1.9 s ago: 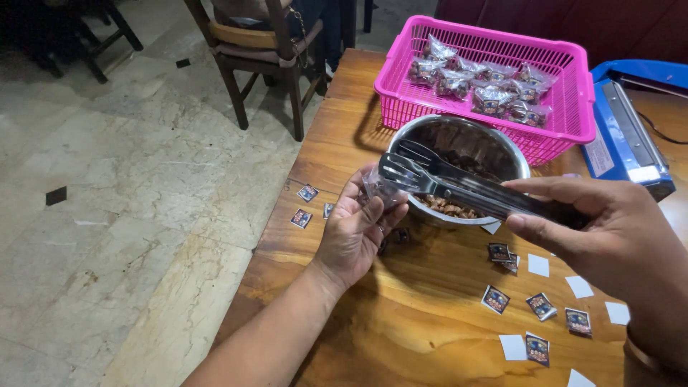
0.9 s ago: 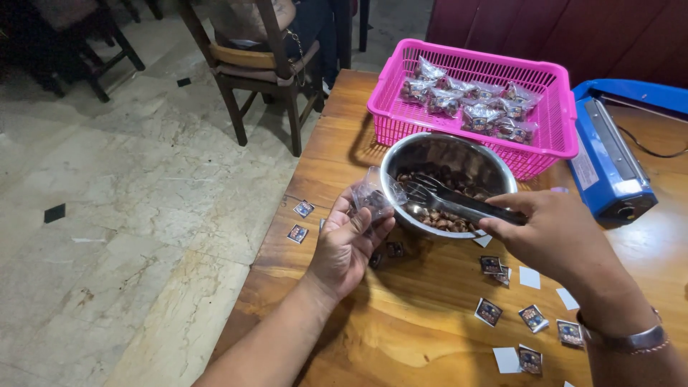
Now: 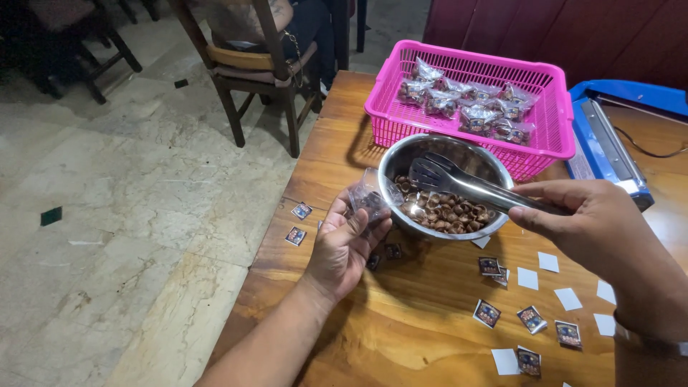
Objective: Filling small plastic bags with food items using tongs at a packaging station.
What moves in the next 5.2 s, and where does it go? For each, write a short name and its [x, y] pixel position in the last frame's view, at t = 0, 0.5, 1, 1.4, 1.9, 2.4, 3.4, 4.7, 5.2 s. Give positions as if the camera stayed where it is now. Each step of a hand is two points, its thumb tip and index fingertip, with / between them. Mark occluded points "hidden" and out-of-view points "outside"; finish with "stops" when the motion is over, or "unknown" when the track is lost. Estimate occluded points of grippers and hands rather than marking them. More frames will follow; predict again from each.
metal serving tongs: [486, 190] [488, 198] [471, 198] [464, 209] [459, 212] [457, 213] [482, 189] [497, 187] [496, 195]
right hand: [511, 213]/[505, 197] [525, 223]/[517, 194] [510, 224]/[499, 195] [478, 227]/[483, 209] [476, 225]/[477, 215] [470, 228]/[480, 213] [506, 212]/[509, 197] [523, 211]/[524, 191] [532, 218]/[525, 187]

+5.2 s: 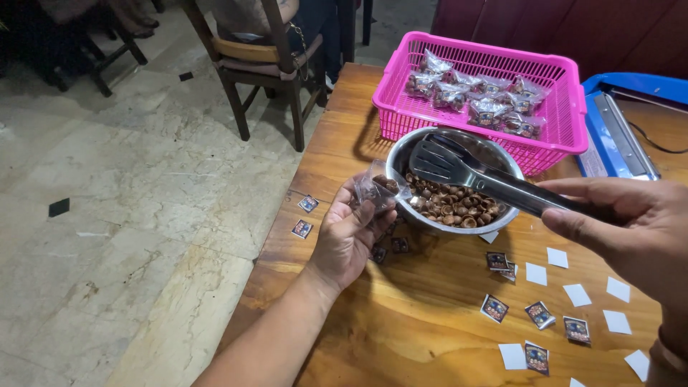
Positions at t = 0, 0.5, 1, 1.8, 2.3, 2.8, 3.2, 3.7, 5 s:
metal serving tongs: [507, 189] [470, 205] [476, 198] stops
small clear plastic snack bag: [377, 190] [373, 196] [372, 196] [408, 216] [416, 235] [422, 241] [424, 247] [427, 249] [429, 270]
left hand: [371, 201]/[368, 176] [376, 204]/[373, 177] [364, 200]/[368, 178] [395, 237]/[395, 192] [408, 241]/[410, 200] [428, 262]/[426, 227] [429, 261]/[432, 232] [433, 255]/[434, 233] [425, 264]/[434, 239]
right hand: [544, 213]/[537, 181] [500, 235]/[494, 207] [510, 226]/[500, 196] [443, 252]/[432, 220] [447, 242]/[431, 234] [448, 251]/[430, 232] [457, 251]/[437, 242] [454, 250]/[435, 230] [459, 261]/[435, 267]

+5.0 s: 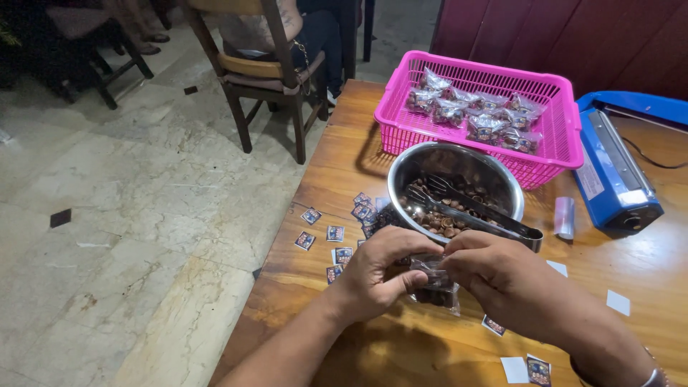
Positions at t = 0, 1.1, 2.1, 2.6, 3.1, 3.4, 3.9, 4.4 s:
metal serving tongs: [473, 212] [473, 212] [473, 212] [473, 212] [468, 210] [476, 215] [468, 208] [493, 192]
small clear plastic snack bag: [432, 283] [426, 291] [422, 247] [417, 245] [411, 242] [417, 244] [417, 240] [390, 221]
left hand: [428, 277]/[437, 252] [426, 277]/[423, 272] [434, 276]/[442, 243] [424, 270]/[432, 243] [416, 269]/[422, 239] [421, 274]/[422, 246] [420, 266]/[422, 236] [394, 244]/[394, 205]
right hand: [461, 274]/[438, 280] [439, 296]/[443, 307] unknown

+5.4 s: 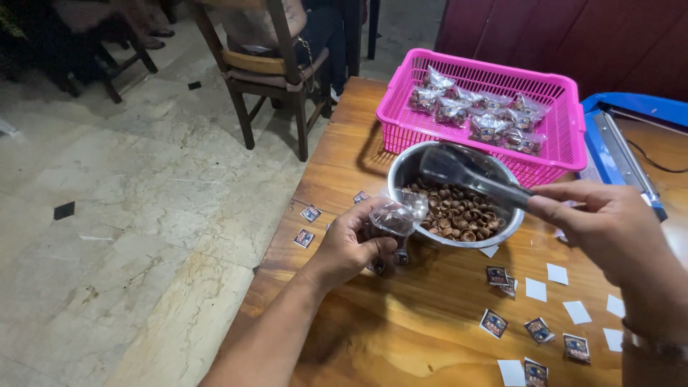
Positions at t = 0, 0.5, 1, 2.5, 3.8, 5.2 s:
metal serving tongs: [492, 185] [464, 210] [486, 194] [488, 195] [500, 194] [475, 201]
right hand: [529, 207]/[528, 198] [473, 225]/[486, 213] [517, 213]/[515, 205] [511, 212]/[514, 205] [554, 209]/[542, 197] [483, 217]/[501, 202]

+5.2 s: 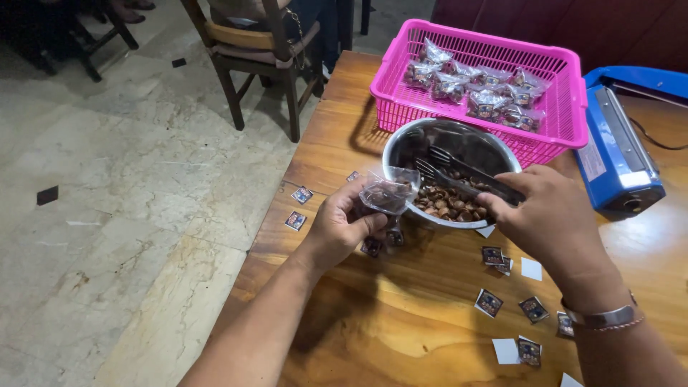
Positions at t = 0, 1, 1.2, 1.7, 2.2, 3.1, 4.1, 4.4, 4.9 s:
metal serving tongs: [473, 181] [482, 185] [484, 179] [483, 181] [496, 170] [494, 162] [475, 185] stops
small clear plastic snack bag: [388, 195] [392, 204] [393, 203] [392, 197] [392, 194] [394, 197] [442, 272] [447, 335] [437, 339]
left hand: [389, 218]/[393, 189] [390, 224]/[396, 191] [391, 224]/[394, 188] [391, 222]/[393, 187] [389, 220]/[392, 186] [392, 223]/[392, 186] [435, 296]/[458, 251] [449, 331]/[453, 318] [445, 322]/[442, 323]
right hand: [481, 198]/[500, 181] [542, 200]/[528, 181] [545, 193]/[525, 176] [493, 195]/[512, 187] [531, 183]/[530, 176] [537, 183]/[532, 171] [468, 277]/[459, 273] [475, 330]/[466, 324] [470, 347]/[472, 348]

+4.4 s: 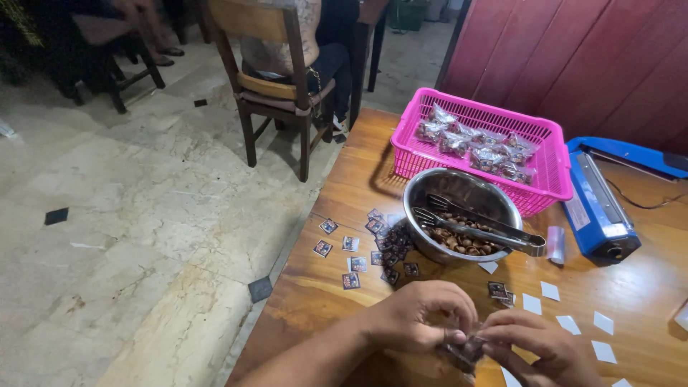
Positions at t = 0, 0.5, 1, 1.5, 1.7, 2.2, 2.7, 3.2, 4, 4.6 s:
small clear plastic snack bag: [462, 349] [451, 358] [467, 356] [463, 360] [456, 361] [454, 362] [458, 361] [465, 353] [448, 357] [447, 380]
left hand: [466, 342]/[468, 331] [459, 338]/[457, 339] [464, 356]/[455, 346] [461, 364]/[455, 347] [459, 357]/[451, 349] [463, 332]/[453, 340] [465, 351]/[457, 342] [456, 342]/[479, 335] [465, 338]/[462, 340] [471, 357]/[451, 362]
right hand: [486, 348]/[477, 342] [479, 369]/[481, 371] [479, 359]/[493, 378] [478, 364]/[487, 374] [473, 370]/[489, 374] [484, 356]/[489, 370] [485, 360]/[475, 372] [478, 355]/[483, 355] [482, 356]/[469, 358] [485, 377]/[478, 382]

